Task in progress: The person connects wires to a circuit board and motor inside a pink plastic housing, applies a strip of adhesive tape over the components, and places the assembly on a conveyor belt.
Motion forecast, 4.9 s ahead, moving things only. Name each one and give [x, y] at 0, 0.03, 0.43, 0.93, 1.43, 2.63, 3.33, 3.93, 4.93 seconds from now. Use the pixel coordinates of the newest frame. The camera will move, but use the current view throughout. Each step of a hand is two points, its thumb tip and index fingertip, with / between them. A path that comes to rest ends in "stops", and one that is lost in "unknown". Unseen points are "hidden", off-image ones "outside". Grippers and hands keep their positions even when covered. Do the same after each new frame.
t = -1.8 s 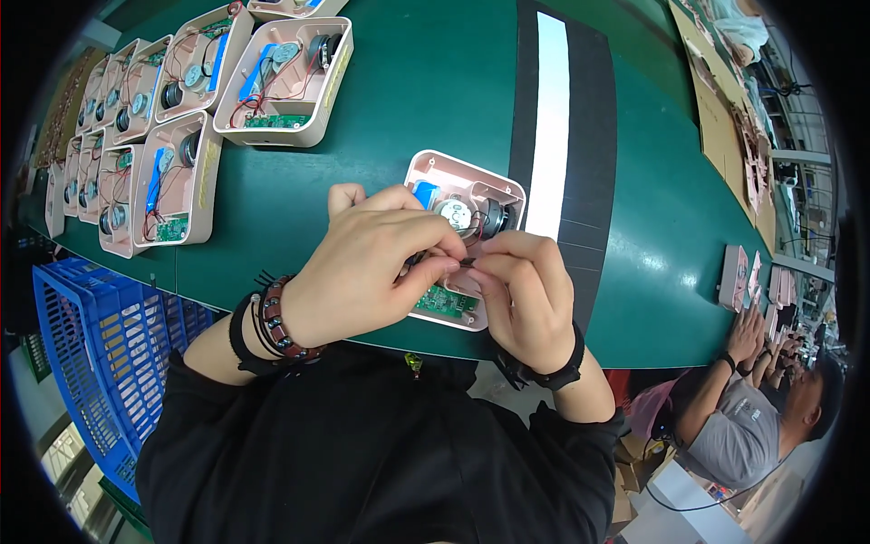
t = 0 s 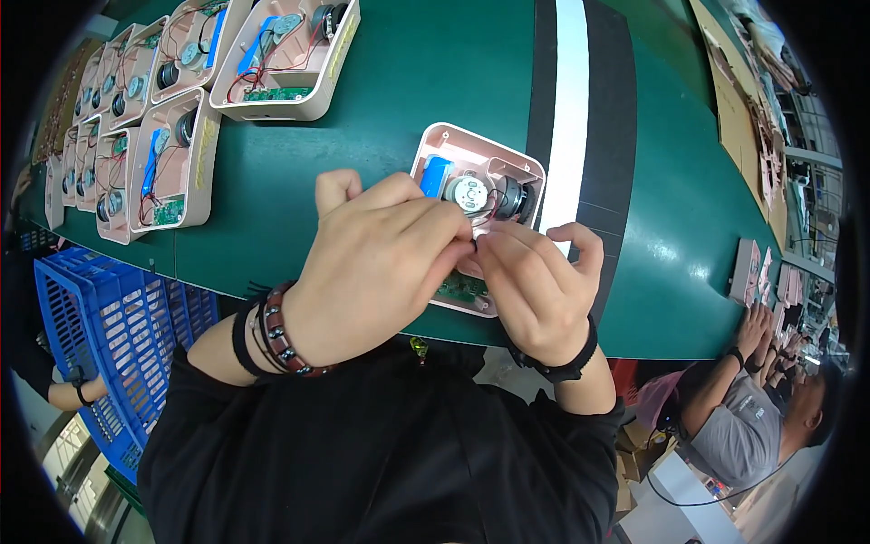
pink plastic housing with electronics: [473, 218] [473, 218] [473, 218] [473, 218] [473, 218] [718, 225] [729, 247] stops
pink plastic housing with electronics: hidden hidden hidden hidden hidden hidden outside [396, 185] [415, 219]
black adhesive tape strip: [474, 245] [473, 246] [461, 253] [453, 253] [459, 258] hidden hidden hidden hidden
left hand: [447, 244]/[444, 243] [445, 246]/[446, 244] [436, 247]/[442, 247] [433, 248]/[428, 250] [435, 252]/[438, 258] outside unknown
right hand: [485, 262]/[485, 255] [486, 265]/[486, 259] [463, 261]/[476, 253] [463, 262]/[475, 257] [466, 270]/[477, 265] [698, 257]/[709, 251] [716, 312]/[708, 311] [673, 269]/[682, 263] [485, 344]/[477, 351]

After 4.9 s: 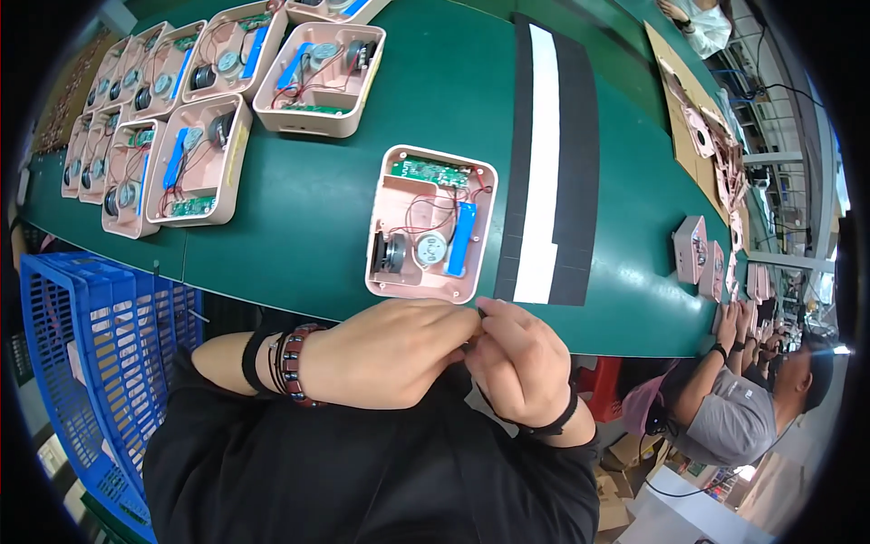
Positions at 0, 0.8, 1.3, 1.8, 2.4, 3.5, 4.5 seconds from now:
black adhesive tape strip: [480, 316] [512, 157] [476, 136] [434, 157] [448, 217] [441, 217] [441, 213]
left hand: [452, 360]/[462, 344] [415, 225]/[421, 208] [430, 225]/[423, 215] [419, 220]/[416, 209] [417, 225]/[412, 211] [414, 216]/[413, 208] [421, 217]/[420, 201]
right hand: [492, 335]/[490, 333] [482, 227]/[501, 165] [454, 219]/[466, 136] [446, 227]/[433, 164] [454, 219]/[457, 206] [450, 214]/[459, 206] [456, 229]/[457, 214]

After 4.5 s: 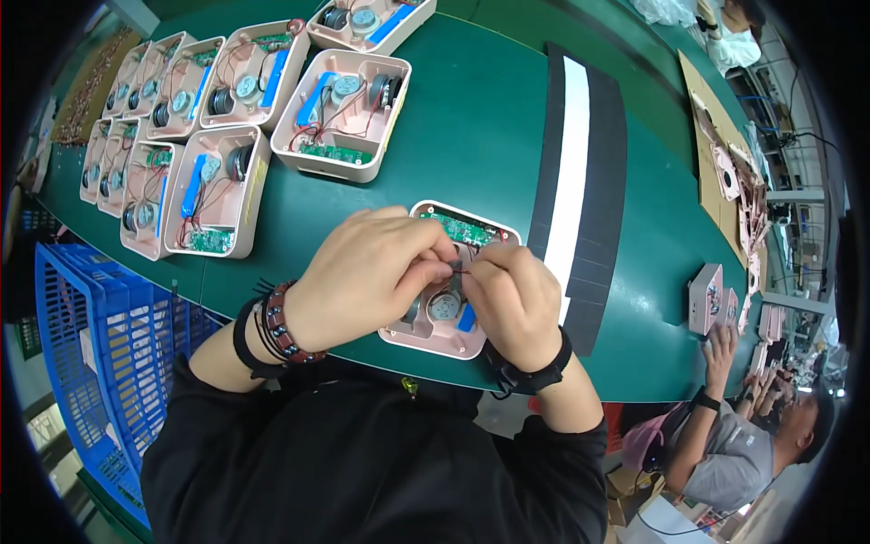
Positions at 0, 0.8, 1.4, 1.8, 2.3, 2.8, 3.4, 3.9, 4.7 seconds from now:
pink plastic housing with electronics: [450, 279] [450, 279] [450, 279] [450, 279] [450, 279] [450, 279] [450, 279] [450, 279] [448, 251]
black adhesive tape strip: [457, 268] [456, 275] [456, 278] [460, 283] [454, 291] [454, 280] [450, 261] hidden hidden
left hand: [436, 270]/[436, 255] [437, 282]/[434, 274] [439, 277]/[432, 270] [434, 286]/[434, 280] [435, 296]/[430, 289] [429, 278]/[430, 276] [428, 261]/[432, 256] [426, 247]/[430, 248] [489, 130]/[564, 85]
right hand: [470, 281]/[471, 272] [462, 270]/[470, 260] [461, 278]/[468, 271] [468, 290]/[467, 278] [462, 303]/[458, 286] [457, 283]/[464, 277] [459, 270]/[462, 262] [458, 259]/[463, 254] [447, 329]/[449, 320]

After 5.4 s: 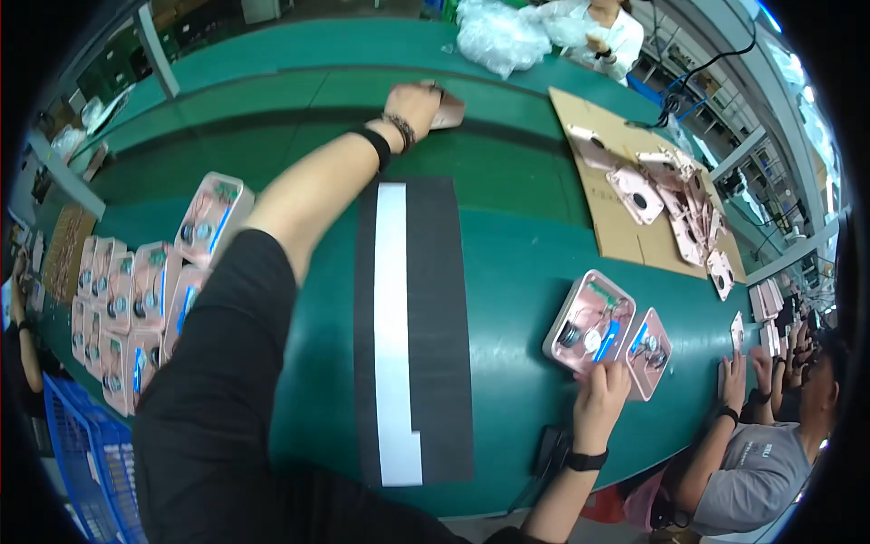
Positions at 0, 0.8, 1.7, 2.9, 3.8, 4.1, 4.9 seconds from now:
pink plastic housing with electronics: [439, 109] [308, 414] stops
black adhesive tape strip: hidden hidden [337, 502] [311, 381] [340, 342] [336, 344] [323, 425]
left hand: [427, 116]/[428, 101] [286, 461]/[280, 455] [314, 513]/[322, 506] [297, 425]/[291, 403] [306, 453]/[304, 414] [311, 443]/[310, 425] [306, 435]/[298, 432]
right hand: [578, 379]/[590, 376] [441, 418]/[443, 413] [344, 505]/[332, 508] [330, 452]/[287, 404] [321, 430]/[322, 362] [330, 432]/[318, 365] [330, 432]/[331, 426]

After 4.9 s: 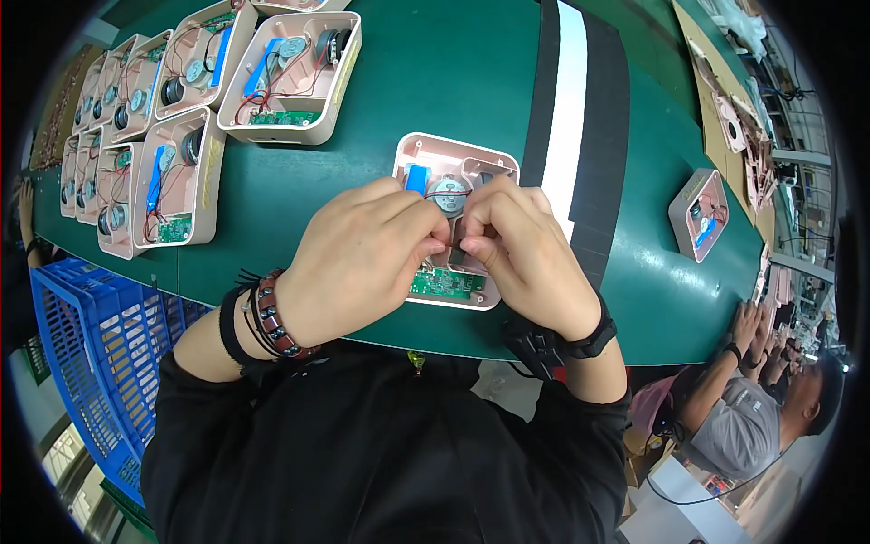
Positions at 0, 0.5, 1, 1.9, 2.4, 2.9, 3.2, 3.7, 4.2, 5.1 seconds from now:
black adhesive tape strip: [459, 231] [459, 236] [461, 248] hidden hidden [460, 240] [465, 242] [460, 247] [456, 250] [451, 255]
left hand: [428, 245]/[423, 241] [429, 245]/[424, 240] [432, 247]/[433, 234] [428, 246]/[433, 234] [449, 256]/[451, 246] [435, 250]/[430, 240] [433, 251]/[431, 242] [436, 254]/[425, 245] [435, 253]/[434, 247] [429, 252]/[421, 256]
right hand: [464, 243]/[475, 232] [458, 249]/[474, 229] [476, 251]/[482, 257] [443, 251]/[439, 235] [479, 239]/[479, 229] [468, 255]/[465, 225] [470, 252]/[471, 220] [459, 254]/[467, 236] [466, 248]/[471, 244] [457, 257]/[467, 251]

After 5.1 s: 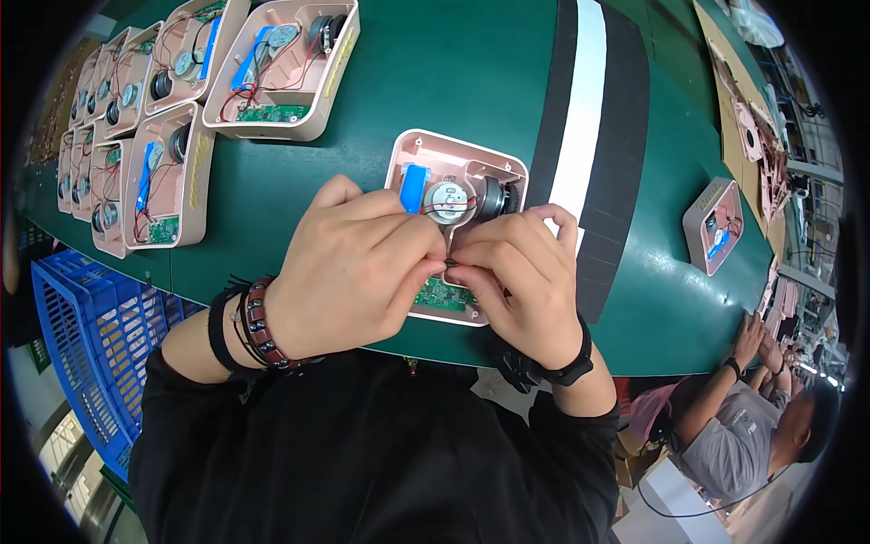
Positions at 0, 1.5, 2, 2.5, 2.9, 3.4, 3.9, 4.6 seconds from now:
pink plastic housing with electronics: [451, 226] [686, 147] [715, 203] [723, 210] stops
pink plastic housing with electronics: hidden outside outside [402, 185] [423, 234] stops
black adhesive tape strip: hidden hidden hidden hidden hidden [605, 232] [462, 319] [480, 156]
left hand: [428, 258]/[419, 263] outside outside [430, 276]/[425, 258] [457, 365]/[471, 313] [349, 375]/[345, 344] [434, 374]/[440, 352] [394, 227]/[409, 196]
right hand: [458, 263]/[470, 258] [651, 193]/[666, 191] [685, 220]/[704, 218] [569, 221]/[585, 208] [588, 218]/[597, 213] [599, 219]/[603, 215] [461, 348]/[457, 347] [453, 263]/[459, 179]

